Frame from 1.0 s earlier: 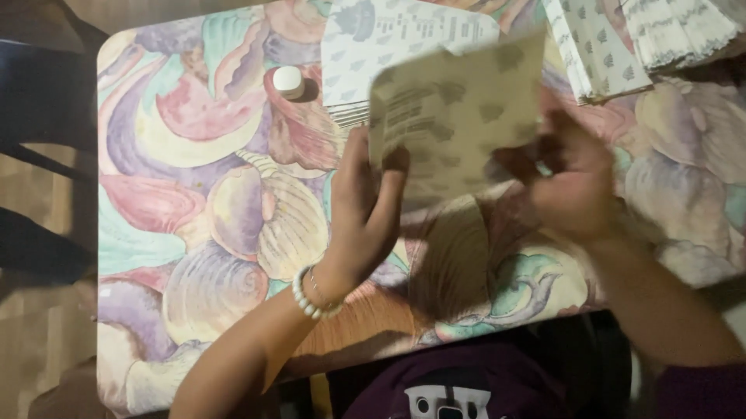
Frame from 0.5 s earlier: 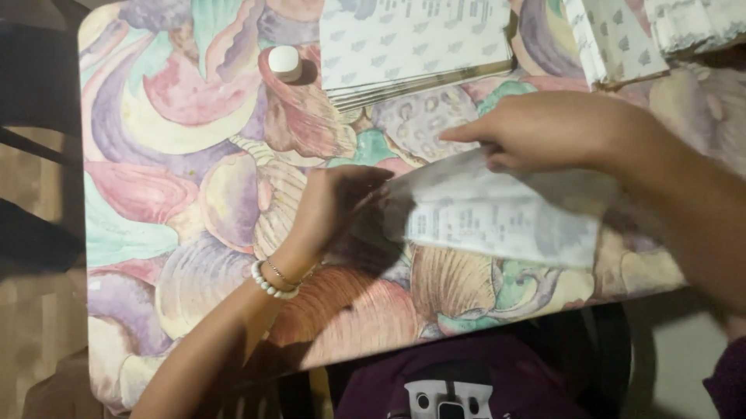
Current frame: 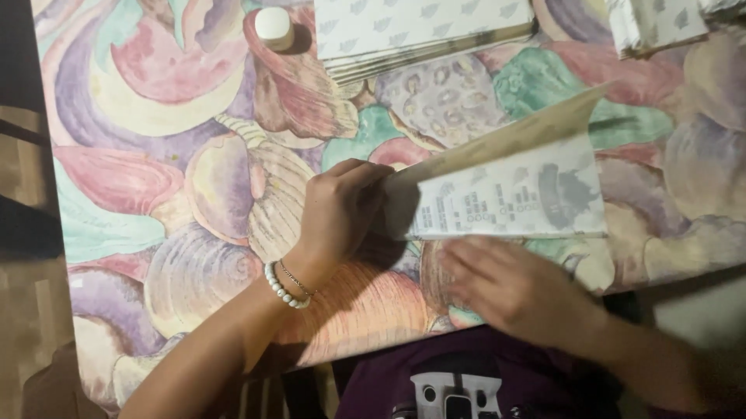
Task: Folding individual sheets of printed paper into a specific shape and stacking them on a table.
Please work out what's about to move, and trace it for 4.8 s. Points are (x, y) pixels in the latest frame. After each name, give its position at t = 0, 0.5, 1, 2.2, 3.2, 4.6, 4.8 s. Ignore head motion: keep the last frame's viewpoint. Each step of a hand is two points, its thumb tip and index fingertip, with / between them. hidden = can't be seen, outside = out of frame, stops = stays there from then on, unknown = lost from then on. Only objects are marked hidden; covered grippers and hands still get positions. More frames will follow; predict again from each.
white leaf-print paper sheet: (495, 186) (527, 209) (521, 205) (511, 207) (493, 205) (513, 201) (512, 199)
left hand: (384, 181)/(390, 173) (387, 237)/(410, 237) (402, 240)/(415, 231) (388, 244)/(411, 234) (375, 245)/(401, 243) (385, 245)/(425, 243) (400, 246)/(432, 234)
right hand: (451, 292)/(439, 263) (434, 296)/(438, 253) (473, 251)/(446, 232) (540, 241)/(518, 232) (520, 206)/(503, 194) (572, 242)/(552, 234) (529, 258)/(519, 204)

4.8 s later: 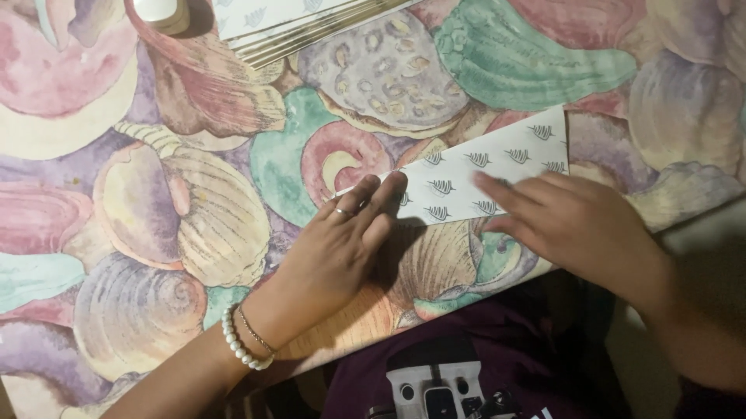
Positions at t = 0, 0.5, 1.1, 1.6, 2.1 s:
left hand: (352, 244)/(385, 226) (361, 255)/(415, 215) (405, 260)/(422, 234) (392, 249)/(415, 227) (382, 229)/(415, 211)
right hand: (491, 238)/(474, 181) (529, 156)/(513, 136) (517, 219)/(496, 212) (525, 213)/(504, 209) (465, 229)/(446, 165)

